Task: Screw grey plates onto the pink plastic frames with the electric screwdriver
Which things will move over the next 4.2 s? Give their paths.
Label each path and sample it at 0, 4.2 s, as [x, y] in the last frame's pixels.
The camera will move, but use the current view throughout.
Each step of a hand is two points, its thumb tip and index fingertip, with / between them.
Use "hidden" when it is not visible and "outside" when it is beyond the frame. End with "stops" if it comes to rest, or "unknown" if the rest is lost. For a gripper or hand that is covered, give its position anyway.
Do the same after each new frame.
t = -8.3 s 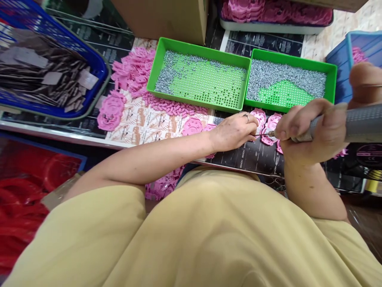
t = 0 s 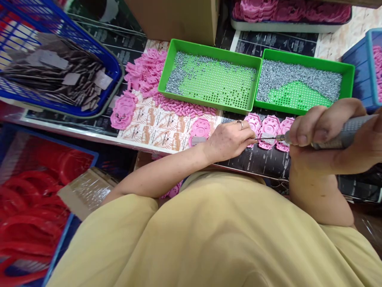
grey electric screwdriver: [340, 136] [369, 53]
left hand: [258, 141]/[251, 140] [252, 148]/[253, 133]
right hand: outside/[314, 143] [353, 34]/[360, 10]

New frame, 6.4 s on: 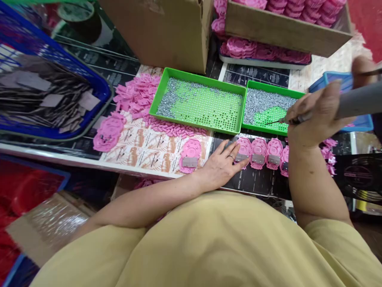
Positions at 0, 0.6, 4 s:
grey electric screwdriver: [343, 105] [320, 117] [334, 107]
pink plastic frame with grey plate: [190, 156] [190, 156] [228, 150]
left hand: [237, 164]/[248, 158] [243, 140]/[244, 136] [225, 158]/[224, 154]
right hand: [337, 83]/[369, 56] [352, 93]/[331, 87] [336, 92]/[339, 74]

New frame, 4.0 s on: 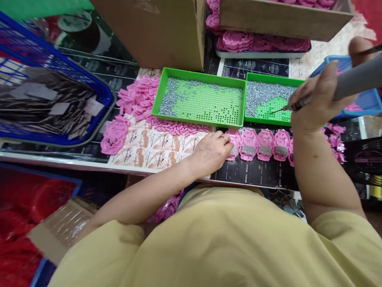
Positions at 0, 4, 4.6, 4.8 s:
grey electric screwdriver: [340, 86] [285, 144] [285, 153] [282, 152]
left hand: [229, 152]/[228, 148] [241, 148]/[234, 148] [228, 150]/[228, 151] [229, 152]/[224, 153]
right hand: [342, 69]/[343, 51] [309, 116]/[281, 150] [283, 136]/[271, 159] [268, 139]/[270, 133]

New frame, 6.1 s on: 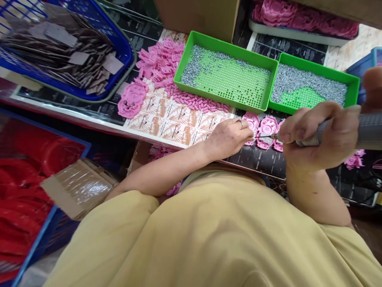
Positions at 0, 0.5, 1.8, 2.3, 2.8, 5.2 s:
grey electric screwdriver: [340, 133] [343, 135] hidden [313, 129] [314, 143] [326, 123]
left hand: [252, 137]/[248, 138] [251, 137]/[249, 139] [230, 131]/[239, 129] [237, 139]/[237, 139] [248, 142]/[248, 144] [247, 138]/[245, 142]

